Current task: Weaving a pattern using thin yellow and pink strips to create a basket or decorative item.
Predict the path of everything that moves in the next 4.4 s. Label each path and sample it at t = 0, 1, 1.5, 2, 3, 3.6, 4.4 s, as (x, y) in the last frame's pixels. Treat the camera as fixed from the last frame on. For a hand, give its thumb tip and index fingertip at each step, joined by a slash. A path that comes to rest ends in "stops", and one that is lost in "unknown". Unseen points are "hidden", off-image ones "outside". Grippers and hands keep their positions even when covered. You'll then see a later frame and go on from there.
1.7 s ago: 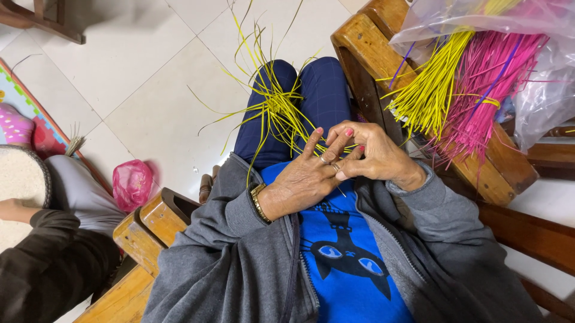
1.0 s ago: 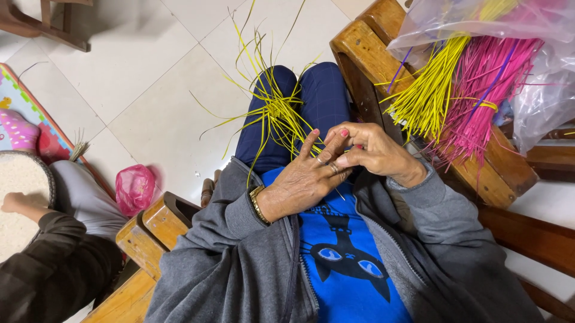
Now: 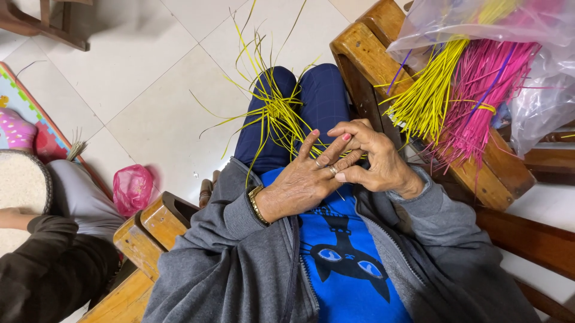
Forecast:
left hand: (344, 175)/(354, 170) (338, 174)/(347, 170) (336, 171)/(344, 167) (335, 185)/(344, 168) (336, 175)/(341, 167) (333, 166)/(350, 134) (327, 182)/(335, 163)
right hand: (334, 178)/(330, 133) (331, 163)/(318, 136) (328, 162)/(314, 136) (329, 166)/(321, 129) (322, 167)/(316, 133) (340, 160)/(358, 99) (336, 125)/(342, 103)

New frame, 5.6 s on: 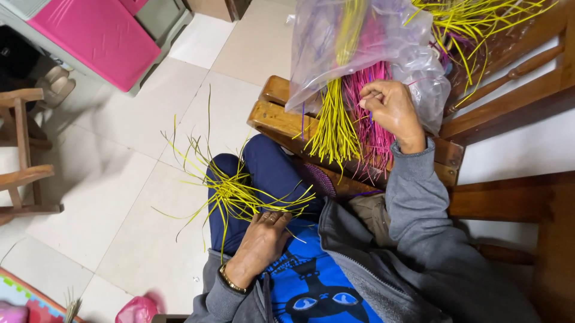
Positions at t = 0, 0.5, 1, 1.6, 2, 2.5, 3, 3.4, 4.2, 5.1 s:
left hand: (291, 233)/(291, 215) (291, 233)/(291, 215) (225, 198)/(231, 193) (231, 189)/(226, 200) (235, 197)/(231, 191) (231, 191)/(229, 188) (221, 191)/(217, 193) (213, 192)/(204, 189) (217, 192)/(215, 192) (219, 192)/(217, 192)
right hand: (361, 101)/(358, 98) (368, 96)/(368, 90) (334, 118)/(332, 115) (308, 143)/(305, 140) (293, 163)/(286, 160) (293, 167)/(286, 164) (369, 98)/(372, 92) (353, 113)/(348, 114) (352, 116)/(345, 120) (346, 118)/(341, 121)

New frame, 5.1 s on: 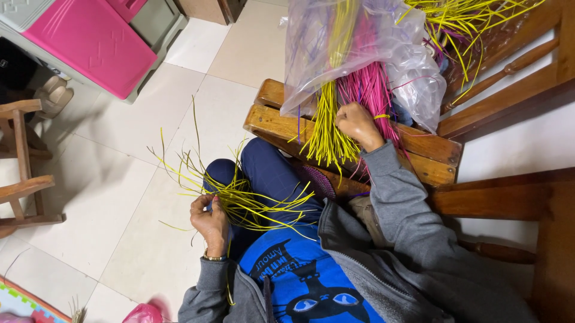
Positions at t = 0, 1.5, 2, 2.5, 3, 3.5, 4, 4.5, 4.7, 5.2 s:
single long yellow strip: hidden hidden hidden hidden (330, 112) (299, 138) (280, 169) (265, 175) (256, 162) (287, 144)
left hand: (216, 199)/(213, 199) (220, 197)/(219, 198) (220, 198)/(219, 198) (221, 198)/(219, 198) (222, 198)/(221, 199) (255, 196)/(249, 182) (272, 219)/(278, 215) (211, 216)/(215, 215) (183, 215)/(187, 213) (179, 215)/(182, 212)
right hand: (340, 121)/(335, 124) (333, 130)/(330, 126) (339, 128)/(332, 116) (346, 126)/(334, 119) (330, 117)/(328, 119) (292, 179)/(290, 181) (280, 213)/(284, 214) (321, 148)/(315, 154) (348, 107)/(350, 112) (406, 78)/(404, 80)

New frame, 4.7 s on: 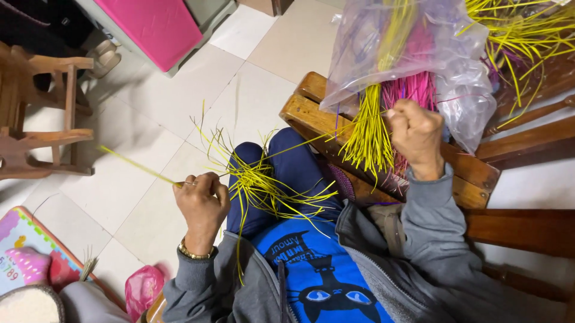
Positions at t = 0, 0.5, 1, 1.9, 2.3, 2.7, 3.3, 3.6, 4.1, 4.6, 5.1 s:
single long yellow strip: (292, 146) (324, 135) (316, 149) (273, 127) (279, 165) (339, 174) (268, 151) (275, 135) (157, 49) (213, 146) (242, 156)
left hand: (214, 183)/(218, 183) (208, 184)/(211, 183) (284, 205)/(289, 201) (235, 210)/(240, 204) (272, 208)/(279, 203) (274, 219)/(285, 215) (173, 204)/(174, 195) (123, 208)/(116, 205) (240, 147)/(243, 147) (135, 154)/(156, 164) (226, 170)/(225, 175)
right hand: (393, 109)/(394, 115) (459, 90)/(456, 91) (284, 199)/(280, 197) (340, 137)/(343, 109) (291, 197)/(277, 191) (295, 198)/(293, 203) (370, 110)/(364, 115) (393, 95)/(386, 100) (253, 153)/(252, 152) (271, 133)/(271, 134) (255, 146)/(249, 143)

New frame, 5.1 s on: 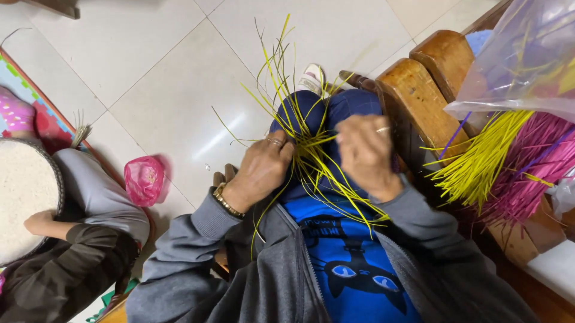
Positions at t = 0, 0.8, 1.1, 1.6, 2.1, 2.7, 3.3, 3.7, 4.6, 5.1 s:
single long yellow strip: (319, 140) (305, 133) (352, 133) (280, 103) (344, 129) (351, 130) (355, 134) (361, 141) (361, 133) hidden
left hand: (291, 148)/(286, 152) (295, 159)/(296, 159) (291, 144)/(288, 144) (210, 126)/(221, 136) (293, 144)/(289, 142) (295, 144)/(296, 146) (294, 144)/(296, 149) (302, 147)/(297, 147) (295, 146)/(299, 149) (295, 143)/(298, 149)
right hand: (342, 133)/(337, 128) (312, 132)/(306, 134) (312, 140)/(310, 140) (309, 147)/(303, 145) (305, 150)/(302, 147) (306, 142)/(297, 142) (302, 150)/(298, 152) (309, 151)/(309, 152) (309, 155)/(308, 156) (303, 128)/(298, 129)

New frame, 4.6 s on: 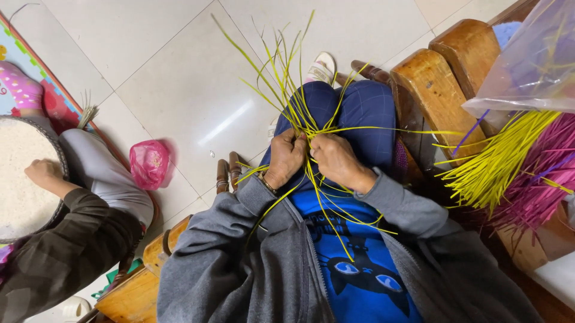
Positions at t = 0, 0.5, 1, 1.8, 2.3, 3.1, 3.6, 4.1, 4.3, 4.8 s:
yellow woven piece with loose strip ends: (310, 137) (309, 134) (308, 138) (305, 142) (300, 146) (300, 146) (298, 144) (300, 142) (299, 143) (312, 144)
left hand: (301, 138)/(305, 142) (301, 135)/(304, 141) (298, 134)/(301, 138) (303, 135)/(303, 141) (292, 148)/(295, 148) (296, 150)/(299, 150) (293, 147)/(296, 152) (296, 145)/(298, 147) (296, 144)/(298, 150) (306, 142)/(302, 150)
right hand: (315, 149)/(314, 149) (310, 120)/(305, 121) (317, 145)/(318, 147) (310, 146)/(303, 142) (307, 144)/(297, 138) (307, 148)/(300, 156) (294, 137)/(289, 133) (304, 148)/(294, 151) (304, 147)/(297, 151) (305, 164)/(318, 160)

